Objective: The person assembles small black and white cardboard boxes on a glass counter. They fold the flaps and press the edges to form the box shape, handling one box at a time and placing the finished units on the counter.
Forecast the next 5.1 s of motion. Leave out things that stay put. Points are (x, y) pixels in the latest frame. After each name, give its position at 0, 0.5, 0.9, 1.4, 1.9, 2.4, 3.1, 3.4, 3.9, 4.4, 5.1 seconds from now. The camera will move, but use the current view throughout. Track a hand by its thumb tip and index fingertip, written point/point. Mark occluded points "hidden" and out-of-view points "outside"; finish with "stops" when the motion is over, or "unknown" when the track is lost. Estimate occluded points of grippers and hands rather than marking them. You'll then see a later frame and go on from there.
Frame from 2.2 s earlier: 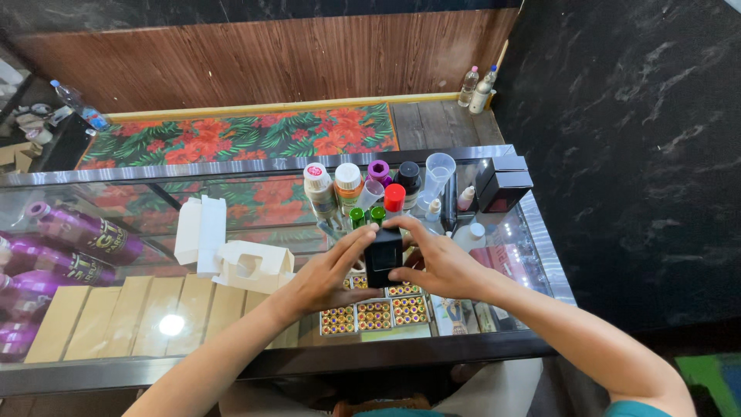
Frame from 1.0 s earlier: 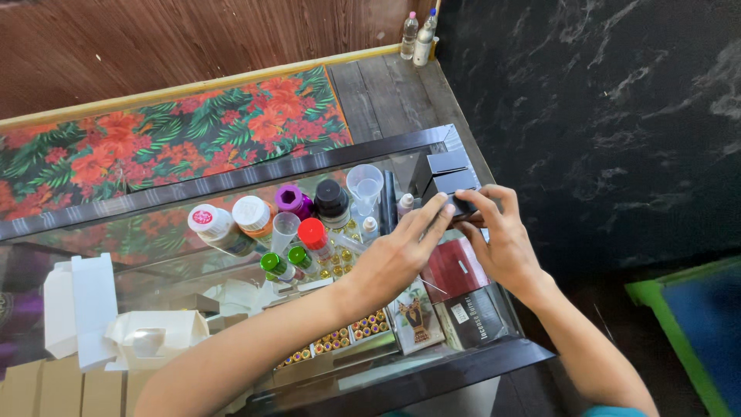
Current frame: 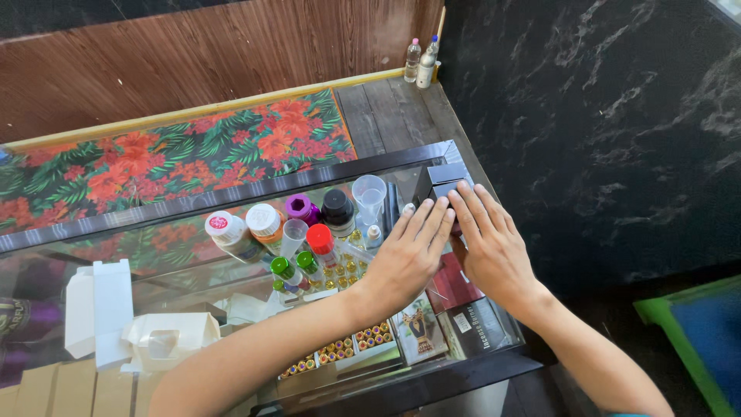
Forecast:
white cardboard box with window: (171, 341) (171, 341) (171, 341) (155, 342) (231, 318) (295, 318) (317, 297) (314, 305) (309, 306) (302, 305) (293, 315)
left hand: (438, 249)/(451, 211) (410, 271)/(412, 259) (298, 312)/(298, 308) (263, 327)/(248, 313) (251, 336)/(250, 295) (290, 343)/(280, 294) (298, 327)/(282, 307) (289, 303)/(283, 301) (275, 283)/(283, 292) (301, 314)/(283, 272) (287, 335)/(295, 278)
right hand: (453, 230)/(452, 195) (417, 262)/(397, 237) (314, 305)/(300, 291) (277, 329)/(270, 313) (261, 354)/(254, 314) (329, 327)/(338, 310) (330, 316)/(329, 285) (322, 317)/(330, 309) (319, 313)/(326, 307) (330, 300)/(326, 263) (327, 311)/(315, 291)

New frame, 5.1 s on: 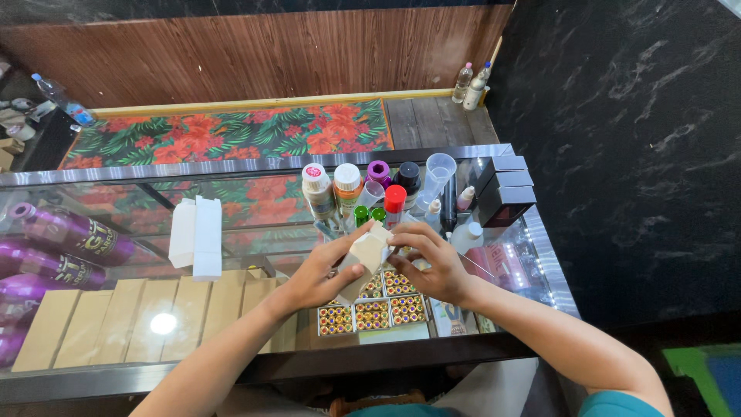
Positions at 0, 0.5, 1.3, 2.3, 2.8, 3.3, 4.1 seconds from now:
left hand: (363, 266)/(374, 223) (378, 287)/(371, 233) (369, 275)/(370, 223) (368, 283)/(374, 252) (370, 284)/(371, 247) (372, 287)/(374, 250) (369, 291)/(374, 251)
right hand: (395, 258)/(390, 237) (390, 273)/(389, 256) (390, 260)/(392, 255) (389, 272)/(393, 268) (382, 276)/(380, 265) (387, 267)/(384, 250) (386, 275)/(379, 268)

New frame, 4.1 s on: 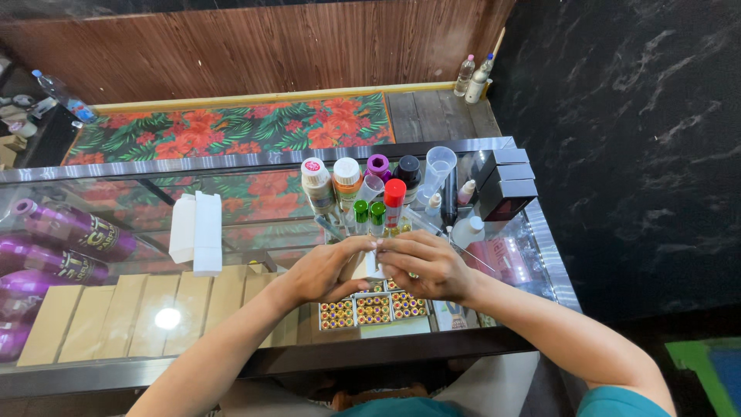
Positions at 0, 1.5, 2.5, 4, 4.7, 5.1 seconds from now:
left hand: (369, 285)/(374, 244) (363, 282)/(371, 226) (370, 286)/(375, 238) (371, 284)/(376, 246) (367, 277)/(366, 235) (365, 299)/(368, 233)
right hand: (386, 268)/(379, 261) (385, 272)/(387, 257) (390, 275)/(380, 269) (377, 285)/(377, 248) (383, 277)/(386, 250) (378, 283)/(380, 238)

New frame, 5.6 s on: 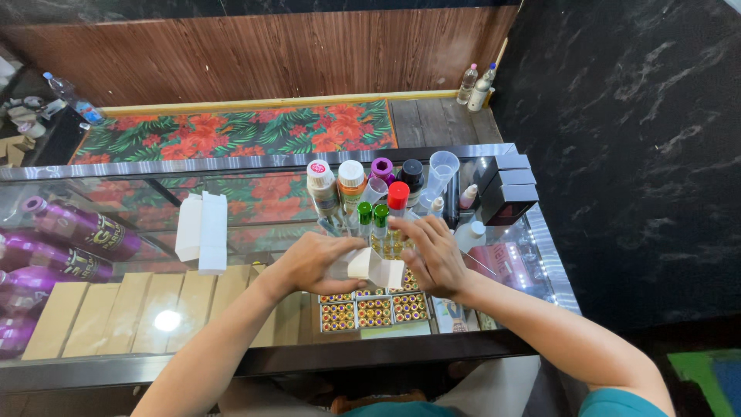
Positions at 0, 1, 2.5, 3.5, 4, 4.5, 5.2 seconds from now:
white cardboard box with window: (368, 268) (356, 258) (379, 255) stops
small bottle with green cap: (381, 217) (401, 252) (374, 259) (384, 251) stops
left hand: (363, 284)/(368, 245) (361, 276)/(363, 241) (386, 285)/(375, 246) (378, 281)/(374, 237) (366, 261)/(373, 238) (371, 263)/(377, 244) (373, 262)/(377, 247)
right hand: (405, 252)/(388, 222) (404, 257)/(401, 243) (412, 235)/(395, 241) (423, 254)/(385, 243) (413, 243)/(387, 242) (411, 243)/(386, 239) (390, 245)/(405, 221)

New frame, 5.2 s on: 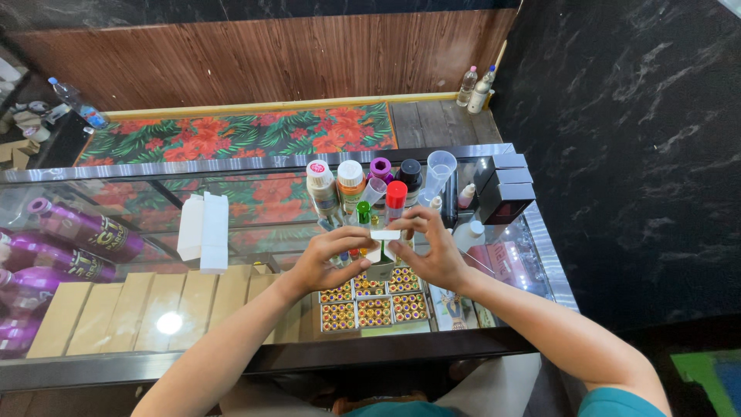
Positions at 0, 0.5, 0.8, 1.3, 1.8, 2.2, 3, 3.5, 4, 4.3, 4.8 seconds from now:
white cardboard box with window: (380, 255) (378, 256) (377, 257) (376, 259) (378, 258) (377, 264) (380, 260) (383, 256) (388, 258) (454, 238) (521, 227)
left hand: (372, 261)/(376, 246) (372, 260)/(365, 247) (371, 261)/(372, 249) (367, 263)/(372, 257) (370, 267)/(372, 265) (372, 265)/(372, 258) (373, 300)/(369, 228) (375, 283)/(378, 246) (380, 274)/(385, 265) (441, 254)/(449, 245) (507, 226)/(528, 217)
right hand: (388, 244)/(403, 220) (389, 258)/(384, 247) (389, 258)/(385, 251) (388, 261)/(384, 256) (385, 272)/(384, 264) (384, 287)/(379, 251) (385, 299)/(386, 223) (385, 277)/(383, 247) (392, 270)/(390, 263) (452, 254)/(453, 230) (518, 232)/(522, 205)

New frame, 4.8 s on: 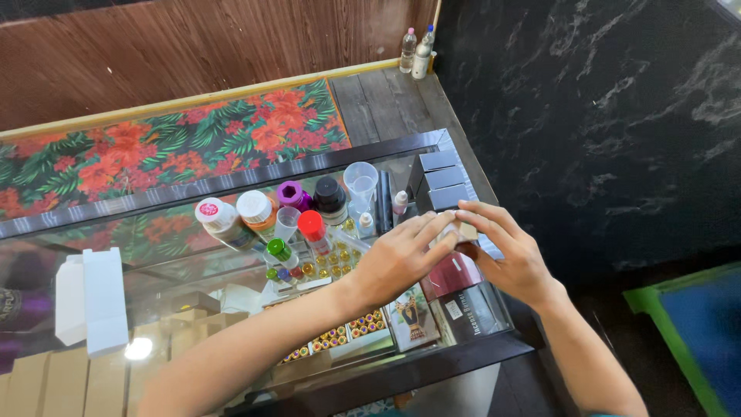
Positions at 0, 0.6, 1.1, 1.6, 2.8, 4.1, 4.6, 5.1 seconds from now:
white cardboard box with window: (91, 300) (91, 300) (91, 300) (91, 300) (218, 325) (300, 306) (303, 306) (297, 324)
left hand: (442, 241)/(463, 230) (437, 237)/(456, 224) (383, 269)/(389, 255) (279, 303)/(280, 292) (239, 389)/(222, 321) (300, 308)/(292, 285) (283, 280)/(308, 263) (294, 292)/(309, 295)
right hand: (456, 243)/(456, 214) (452, 245)/(455, 216) (394, 267)/(389, 243) (294, 307)/(279, 287) (284, 309)/(226, 312) (316, 313)/(305, 265) (329, 285)/(312, 248) (324, 313)/(299, 273)

